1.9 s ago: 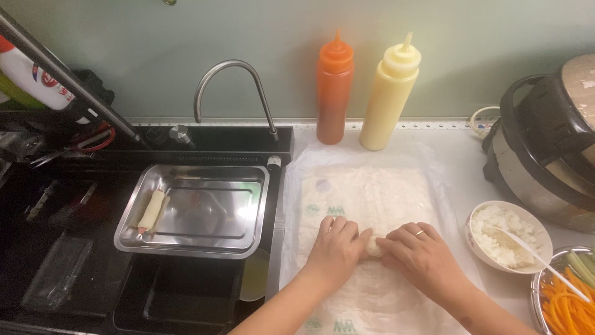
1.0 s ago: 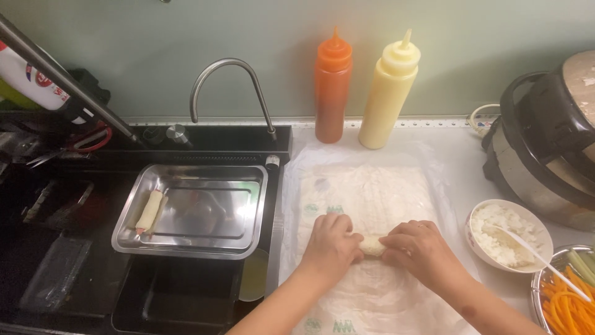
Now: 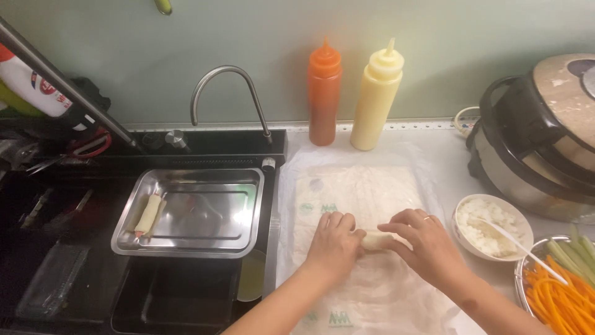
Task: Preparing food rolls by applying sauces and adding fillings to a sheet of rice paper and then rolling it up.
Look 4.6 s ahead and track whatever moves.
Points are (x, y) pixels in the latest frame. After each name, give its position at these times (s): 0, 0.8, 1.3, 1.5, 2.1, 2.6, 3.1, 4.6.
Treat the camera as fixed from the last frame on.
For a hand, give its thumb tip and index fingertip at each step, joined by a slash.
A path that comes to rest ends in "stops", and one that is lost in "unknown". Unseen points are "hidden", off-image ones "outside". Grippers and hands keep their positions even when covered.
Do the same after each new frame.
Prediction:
white plastic sheet with green logos: (367, 226) (367, 226) (367, 226) (367, 226) (367, 226) (371, 256) (378, 206) (372, 199)
left hand: (361, 250)/(363, 237) (352, 249)/(366, 240) (353, 249)/(362, 236) (354, 250)/(355, 228) (355, 255)/(356, 235) outside/(382, 328) (374, 273)/(370, 235) (364, 242)/(371, 225)
right hand: (387, 248)/(382, 235) (407, 250)/(383, 245) (412, 227)/(387, 233) (396, 225)/(363, 223) (408, 304)/(390, 270) (455, 268)/(447, 258) (446, 203)/(450, 190) (382, 239)/(379, 222)

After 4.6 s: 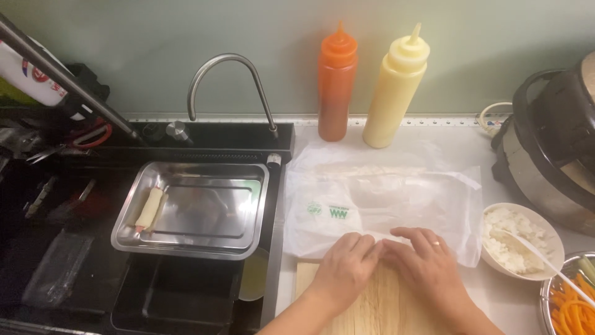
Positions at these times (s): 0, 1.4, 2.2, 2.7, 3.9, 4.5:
pale sausage roll: hidden hidden (375, 233) (372, 230) (374, 215) hidden
white plastic sheet with green logos: (381, 210) (376, 205) (371, 200) (371, 198) (370, 188) (374, 194)
left hand: (370, 261)/(379, 243) (363, 256)/(371, 228) (354, 242)/(367, 223) (355, 240)/(366, 221) (360, 224)/(369, 210) (364, 207)/(364, 172)
right hand: (390, 257)/(387, 239) (395, 262)/(376, 232) (397, 249)/(381, 224) (399, 251)/(378, 223) (389, 226)/(376, 211) (389, 182)/(389, 178)

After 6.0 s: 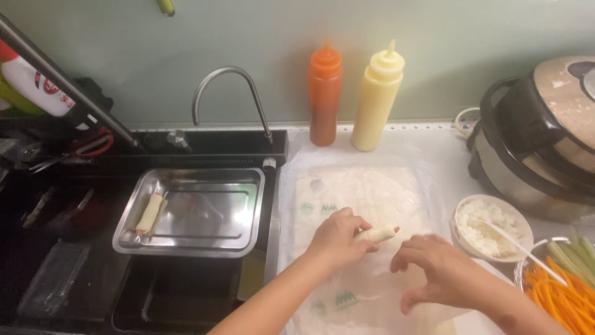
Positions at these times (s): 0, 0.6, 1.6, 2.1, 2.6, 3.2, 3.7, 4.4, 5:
pale sausage roll: (375, 234) (384, 268) (363, 272) (353, 275) (353, 278) (372, 275) (368, 265) (364, 252) (366, 254)
white plastic sheet with green logos: (367, 251) (364, 280) (365, 241) (365, 238) (366, 236) (364, 230) (363, 220) (359, 211) (359, 211)
left hand: (374, 249)/(366, 232) (382, 280)/(375, 260) (345, 236)/(371, 223) (355, 245)/(372, 223) (348, 234)/(370, 222) (364, 286)/(367, 261) (368, 273)/(361, 238) (349, 263)/(353, 246) (354, 263)/(353, 252)
right hand: (405, 305)/(395, 266) outside (370, 287)/(367, 263) (356, 285)/(351, 261) (378, 294)/(356, 265) (381, 291)/(371, 265) (379, 277)/(370, 250) (376, 261)/(362, 240) (374, 265)/(365, 247)

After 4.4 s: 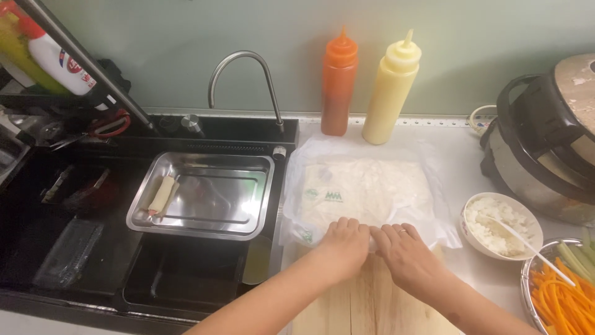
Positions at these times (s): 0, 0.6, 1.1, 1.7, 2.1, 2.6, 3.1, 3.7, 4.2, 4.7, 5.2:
pale sausage roll: (373, 242) (375, 244) (373, 245) (379, 242) (374, 244) (368, 246) (378, 265) hidden hidden hidden (374, 250)
white plastic sheet with green logos: (369, 202) (370, 202) (369, 204) (370, 203) (370, 203) (370, 204) (369, 225) (372, 190) (370, 217) (373, 211) (371, 210)
left hand: (357, 253)/(362, 236) (362, 254)/(362, 243) (358, 256)/(358, 243) (364, 256)/(372, 238) (369, 266)/(370, 245) (359, 241)/(354, 217) (373, 251)/(362, 255) (398, 248)/(399, 238) (374, 281)/(373, 250) (365, 263)/(375, 243) (362, 262)/(368, 238)
right hand: (384, 251)/(371, 230) (382, 255)/(374, 237) (389, 252)/(377, 235) (386, 247)/(377, 227) (378, 266)/(375, 233) (387, 249)/(380, 218) (418, 281)/(417, 276) (397, 224)/(399, 218) (391, 286)/(383, 251) (392, 266)/(381, 243) (388, 263)/(377, 237)

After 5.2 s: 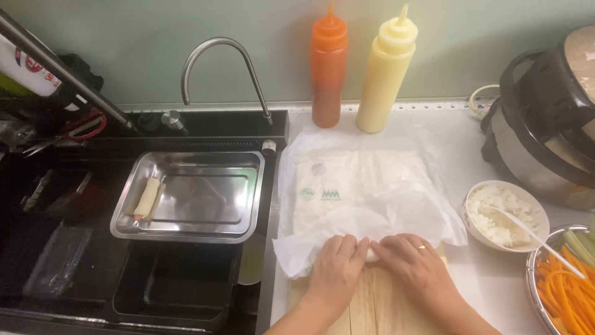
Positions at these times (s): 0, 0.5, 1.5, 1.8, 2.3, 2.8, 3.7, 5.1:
pale sausage roll: (372, 252) (370, 248) (369, 238) (369, 235) (368, 233) (371, 230) hidden (365, 223)
white plastic sheet with green logos: (368, 208) (367, 203) (366, 195) (365, 192) (365, 189) (364, 184) (365, 191) (381, 249)
left hand: (360, 265)/(365, 239) (355, 258)/(365, 237) (358, 252)/(369, 229) (353, 247)/(363, 223) (358, 241)/(362, 221) (363, 236)/(367, 221) (342, 221)/(337, 205) (367, 215)/(379, 211)
right hand: (388, 265)/(375, 239) (384, 261)/(373, 235) (386, 250)/(370, 229) (390, 248)/(372, 224) (382, 245)/(371, 222) (378, 239)/(374, 222) (387, 214)/(375, 190) (389, 253)/(387, 247)

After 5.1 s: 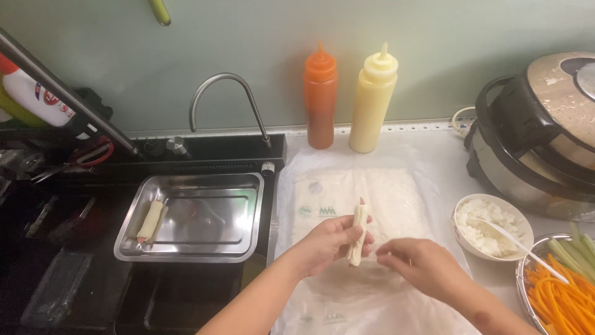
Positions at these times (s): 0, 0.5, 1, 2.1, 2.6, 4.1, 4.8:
pale sausage roll: (358, 234) (364, 243) (369, 238) (380, 263) hidden (353, 281) (349, 284)
white plastic sheet with green logos: (374, 242) (374, 242) (374, 242) (348, 302) (341, 274) (351, 249) (352, 247)
left hand: (359, 226)/(371, 222) (372, 255)/(362, 215) (363, 251)/(366, 230) (380, 272)/(377, 259) (363, 243)/(372, 221) (357, 234)/(369, 211) (356, 233)/(369, 210)
right hand: (382, 261)/(380, 256) (379, 226)/(367, 222) (384, 224)/(377, 220) outside/(377, 298) (390, 264)/(394, 267) (358, 300)/(355, 273) (361, 298)/(352, 270)

